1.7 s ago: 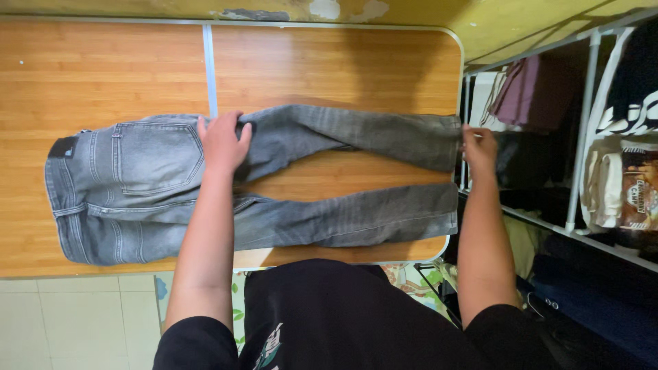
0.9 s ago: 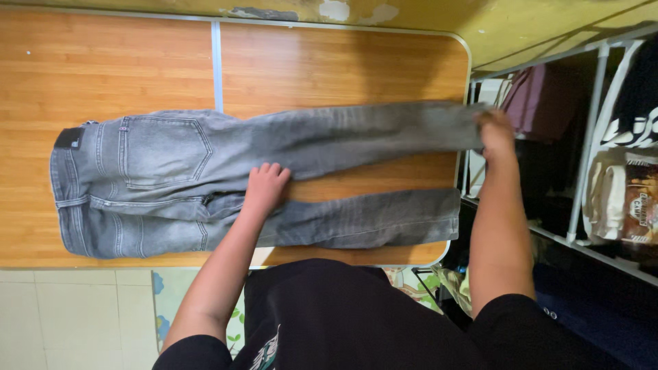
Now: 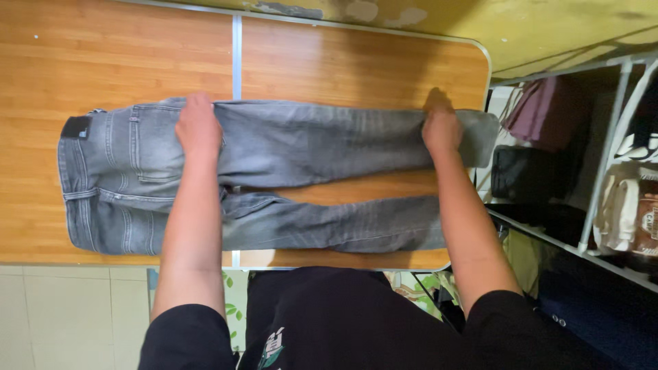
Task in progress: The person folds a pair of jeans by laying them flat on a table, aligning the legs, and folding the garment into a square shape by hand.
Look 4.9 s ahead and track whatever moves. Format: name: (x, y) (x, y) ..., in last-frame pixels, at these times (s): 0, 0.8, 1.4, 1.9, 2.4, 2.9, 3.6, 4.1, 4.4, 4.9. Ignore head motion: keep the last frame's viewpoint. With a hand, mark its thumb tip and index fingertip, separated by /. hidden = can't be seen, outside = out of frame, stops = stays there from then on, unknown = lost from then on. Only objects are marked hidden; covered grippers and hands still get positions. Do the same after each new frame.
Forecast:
gray denim jeans: (257, 164) (261, 150) (262, 154) (269, 157) (270, 159) (270, 160) (264, 161) (250, 160) (227, 155) (261, 155)
left hand: (214, 110)/(213, 107) (268, 129)/(251, 100) (264, 126)/(244, 96) (264, 128)/(246, 98) (267, 132)/(248, 103) (268, 128)/(250, 99) (251, 129)/(235, 102) (87, 121)/(88, 131) (49, 101)/(29, 95) (170, 135)/(144, 98)
right hand: (428, 112)/(431, 94) (270, 132)/(270, 112) (489, 111)/(512, 106) (486, 102)/(493, 116) (424, 122)/(435, 96) (318, 133)/(320, 104) (389, 116)/(413, 98) (176, 130)/(166, 113) (173, 135)/(173, 103) (214, 125)/(220, 96)

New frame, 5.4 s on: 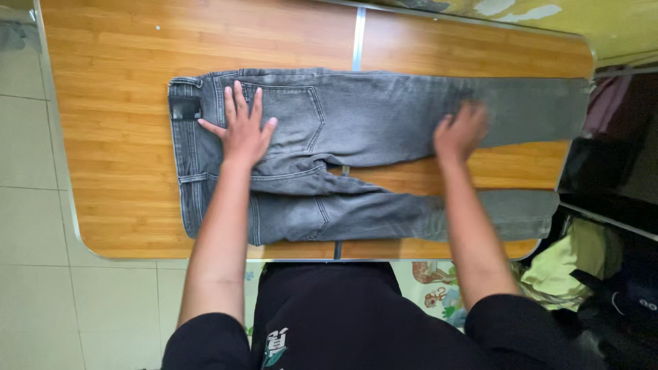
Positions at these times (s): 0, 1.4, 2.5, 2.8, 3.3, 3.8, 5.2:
gray denim jeans: (368, 149) (375, 143) (369, 146) (372, 144) (358, 141) (355, 138) (365, 138)
left hand: (274, 121)/(258, 91) (223, 191)/(213, 187) (193, 164)/(168, 159) (269, 186)/(261, 168) (308, 221)/(294, 187) (320, 214)/(302, 188) (365, 201)/(370, 170)
right hand: (450, 116)/(465, 102) (335, 165)/(341, 174) (336, 170)/(329, 165) (334, 168)/(334, 169) (410, 201)/(421, 188) (520, 196)/(541, 194) (557, 215)/(545, 209)

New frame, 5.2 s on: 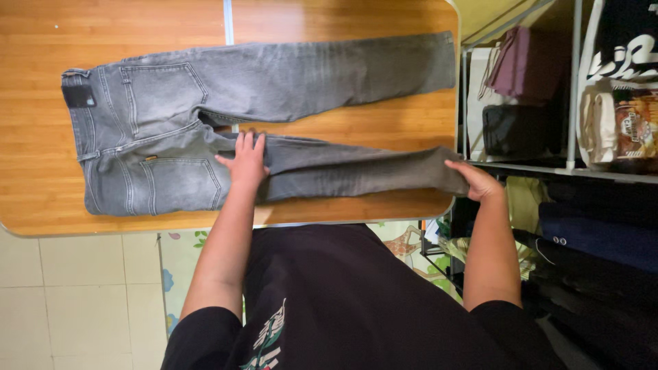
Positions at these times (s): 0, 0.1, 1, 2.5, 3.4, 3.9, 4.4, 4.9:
left hand: (266, 170)/(264, 138) (267, 163)/(262, 135) (252, 151)/(249, 140) (286, 164)/(275, 139) (256, 139)/(257, 121) (269, 140)/(259, 127) (200, 175)/(169, 167) (101, 180)/(77, 180)
right hand: (452, 159)/(446, 158) (464, 152)/(454, 151) (462, 138)/(462, 131) (291, 173)/(289, 146) (412, 138)/(418, 119) (405, 122)/(418, 103) (279, 151)/(275, 145) (189, 138)/(217, 137)

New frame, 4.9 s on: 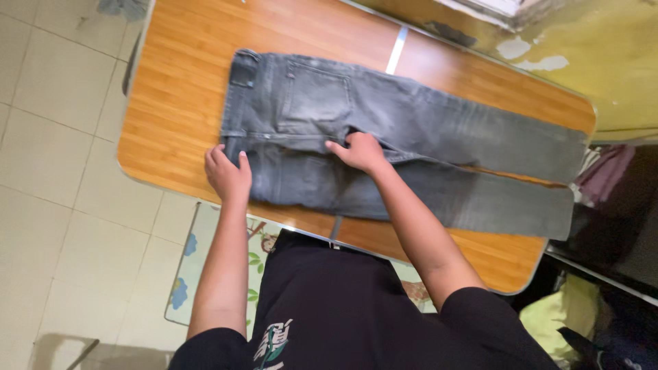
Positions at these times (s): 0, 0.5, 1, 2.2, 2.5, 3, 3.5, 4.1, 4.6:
gray denim jeans: (391, 139) (390, 134) (378, 131) (390, 136) (389, 133) (380, 129) (380, 134) (367, 136) (371, 134)
left hand: (242, 153)/(222, 145) (227, 165)/(223, 161) (229, 185)/(226, 178) (237, 176)/(244, 171) (237, 172)/(237, 171) (308, 208)/(312, 180) (263, 131)/(239, 138) (262, 159)/(265, 144) (257, 158)/(261, 146)
right hand: (331, 144)/(351, 151) (340, 130)/(339, 137) (339, 208)/(343, 200) (354, 150)/(350, 144) (342, 137)/(356, 129) (285, 128)/(304, 109) (323, 132)/(327, 129) (234, 137)/(220, 124) (278, 137)/(282, 125)

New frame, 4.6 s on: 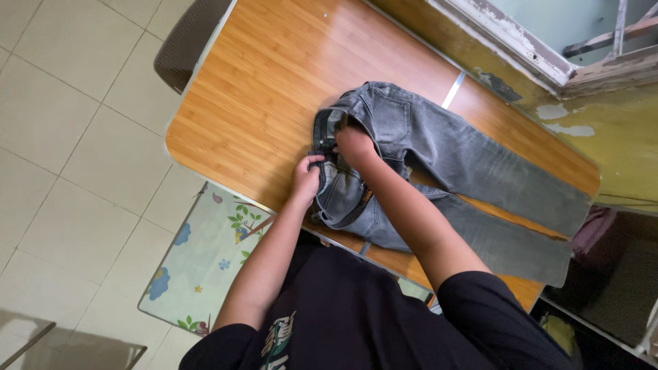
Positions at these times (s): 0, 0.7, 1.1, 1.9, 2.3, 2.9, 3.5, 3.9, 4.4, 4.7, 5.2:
gray denim jeans: (432, 170) (463, 189) (480, 194) (479, 196) (472, 193) (469, 193) (479, 200) stops
left hand: (317, 170)/(323, 159) (343, 203)/(351, 192) (397, 245)/(405, 241) (378, 168)/(378, 170) (386, 157)/(378, 168) (371, 156)/(362, 165) (367, 175)/(361, 171) (405, 229)/(400, 215) (388, 184)/(386, 184) (382, 179)/(385, 178) (383, 187)/(383, 181)
right hand: (337, 153)/(342, 141) (421, 170)/(420, 161) (416, 227)/(414, 236) (404, 177)/(401, 174) (407, 180)/(407, 176) (414, 211)/(412, 207) (435, 215)/(435, 217) (408, 206)/(403, 203) (405, 195)/(404, 194) (399, 188)/(404, 194) (392, 187)/(394, 188)

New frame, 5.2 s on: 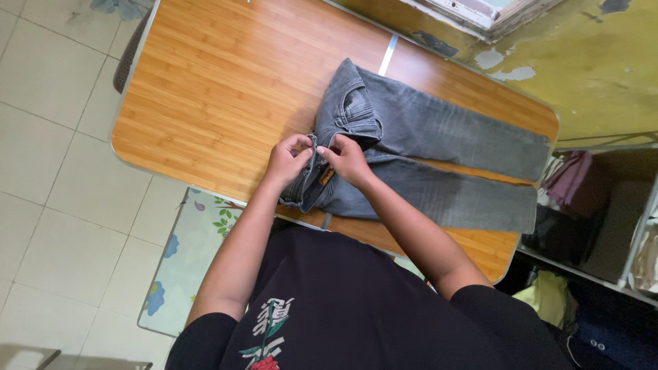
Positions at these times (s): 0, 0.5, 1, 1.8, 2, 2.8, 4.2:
gray denim jeans: (406, 147) (402, 144) (400, 145) (379, 133) (371, 131) (380, 137) (375, 130)
left hand: (311, 151)/(311, 146) (314, 150)/(309, 150) (310, 144)/(302, 135) (286, 186)/(280, 180) (254, 184)/(247, 177) (246, 147)/(242, 147) (312, 125)/(318, 118)
right hand: (317, 149)/(321, 150) (318, 140)/(331, 152) (315, 147)/(313, 143) (307, 125)/(323, 104) (300, 69)/(304, 81) (367, 163)/(372, 163) (426, 198)/(442, 185)

